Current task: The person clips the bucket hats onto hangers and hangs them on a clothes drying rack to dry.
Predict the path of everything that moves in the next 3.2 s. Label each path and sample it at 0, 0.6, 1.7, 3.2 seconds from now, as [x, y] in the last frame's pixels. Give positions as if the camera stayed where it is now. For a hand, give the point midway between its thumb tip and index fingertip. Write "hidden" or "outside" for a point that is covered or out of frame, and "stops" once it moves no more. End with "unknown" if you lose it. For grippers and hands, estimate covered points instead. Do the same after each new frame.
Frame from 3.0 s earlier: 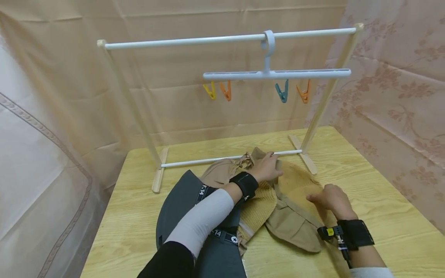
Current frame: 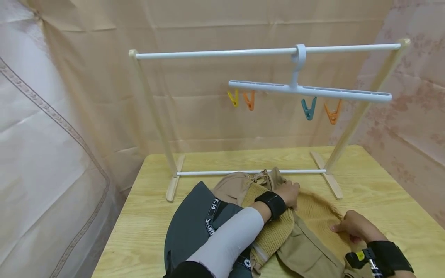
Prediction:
khaki hat with woven straw brim: [315, 236] [315, 235] [316, 236] [324, 232]
left hand: [299, 199] [299, 200] [299, 197] [307, 179]
right hand: [336, 230] [337, 229] [340, 224] [353, 206]

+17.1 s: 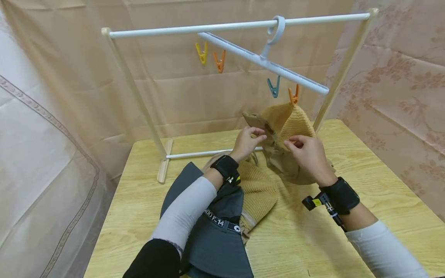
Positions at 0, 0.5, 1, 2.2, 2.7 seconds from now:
left hand: [266, 135] [264, 139] [263, 145] [268, 161] [265, 166]
right hand: [287, 142] [284, 147] [281, 153] [279, 173] [278, 183]

